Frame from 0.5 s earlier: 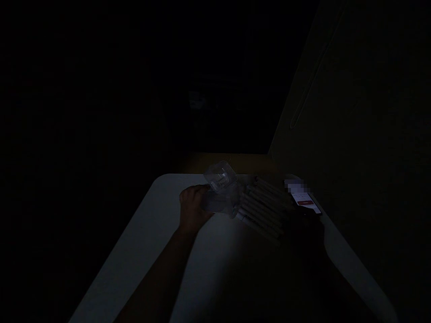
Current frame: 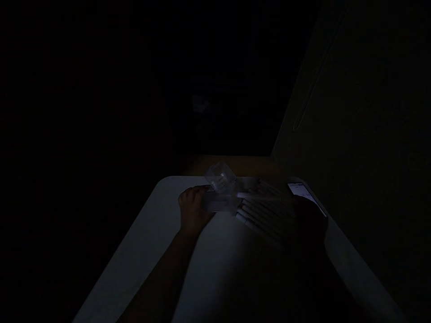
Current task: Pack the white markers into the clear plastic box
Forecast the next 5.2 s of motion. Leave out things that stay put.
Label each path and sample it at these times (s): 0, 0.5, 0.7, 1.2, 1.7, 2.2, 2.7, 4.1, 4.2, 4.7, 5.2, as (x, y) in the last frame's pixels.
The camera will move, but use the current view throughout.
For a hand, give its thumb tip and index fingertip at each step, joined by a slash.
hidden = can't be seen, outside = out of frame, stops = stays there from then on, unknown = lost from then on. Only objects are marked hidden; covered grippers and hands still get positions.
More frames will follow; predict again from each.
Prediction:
white marker: (267, 198) (254, 202) (250, 202) (242, 203) (225, 201) stops
right hand: (294, 199)/(292, 198) (278, 205)/(278, 200) (273, 205)/(275, 198) (267, 207)/(266, 203) (269, 210)/(264, 205) (280, 206)/(274, 201) (297, 208)/(294, 205) (291, 217)/(294, 217) (291, 217)/(294, 217) stops

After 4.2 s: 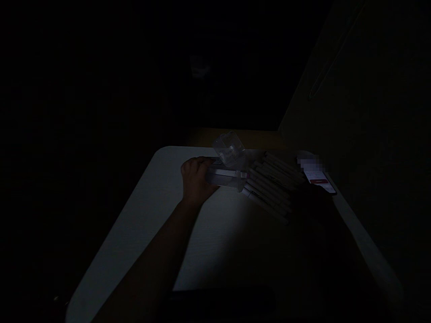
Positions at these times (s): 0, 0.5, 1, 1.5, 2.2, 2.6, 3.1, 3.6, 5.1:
white marker: hidden hidden hidden hidden (279, 175) (282, 173) (291, 165) (266, 180) (230, 177)
right hand: (297, 191)/(299, 192) (298, 192)/(299, 192) (295, 193)/(296, 192) (295, 192)/(297, 192) (294, 189)/(297, 191) (303, 187)/(300, 183) (321, 176)/(316, 173) (294, 183)/(291, 178) (274, 191)/(269, 180)

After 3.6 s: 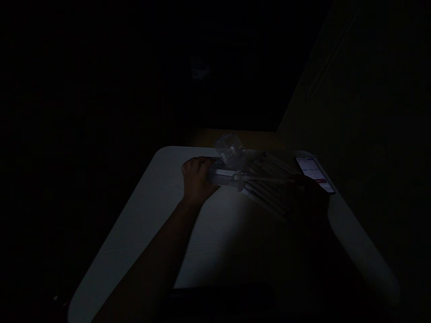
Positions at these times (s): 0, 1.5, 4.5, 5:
white marker: (266, 179) (230, 176) hidden hidden
right hand: (294, 182)/(290, 178) (274, 190)/(269, 180) unknown

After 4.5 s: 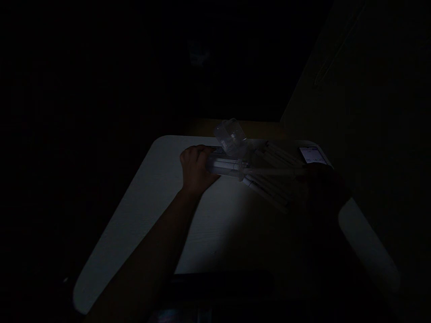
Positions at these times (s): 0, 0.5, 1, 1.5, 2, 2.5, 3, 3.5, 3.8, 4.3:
white marker: hidden (255, 172) (246, 172) (227, 168) stops
white marker: hidden hidden hidden hidden hidden hidden (268, 177) (269, 175) (281, 159) (287, 157)

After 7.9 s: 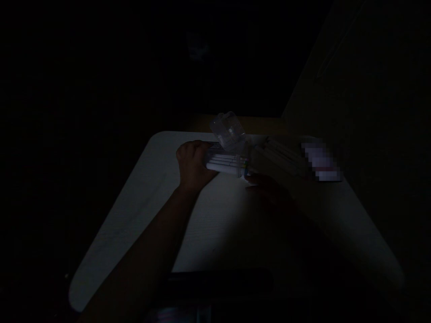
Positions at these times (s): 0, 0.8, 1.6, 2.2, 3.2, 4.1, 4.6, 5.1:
white marker: hidden (265, 179) (274, 175) (283, 162) (262, 164) (236, 158) stops
right hand: (260, 197)/(246, 191) (276, 181)/(269, 177) (284, 179)/(282, 173) (301, 165)/(302, 161) (282, 170)/(279, 162) (259, 187)/(263, 157) unknown

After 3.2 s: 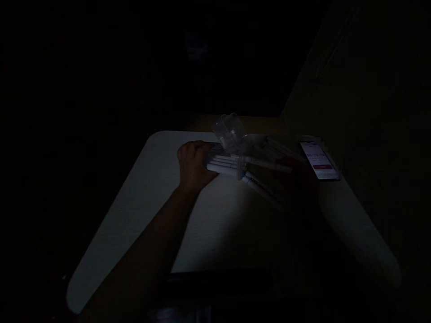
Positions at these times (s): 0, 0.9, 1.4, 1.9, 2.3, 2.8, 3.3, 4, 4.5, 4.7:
white marker: (261, 163) (235, 158) (234, 158) (232, 157) (231, 157) (231, 157) (231, 157) hidden hidden hidden
white marker: (265, 188) (265, 188) (265, 188) (265, 188) (265, 188) (265, 182) (280, 168) (277, 166) (255, 165) (252, 165)
right hand: (281, 170)/(278, 161) (259, 186)/(262, 156) unknown

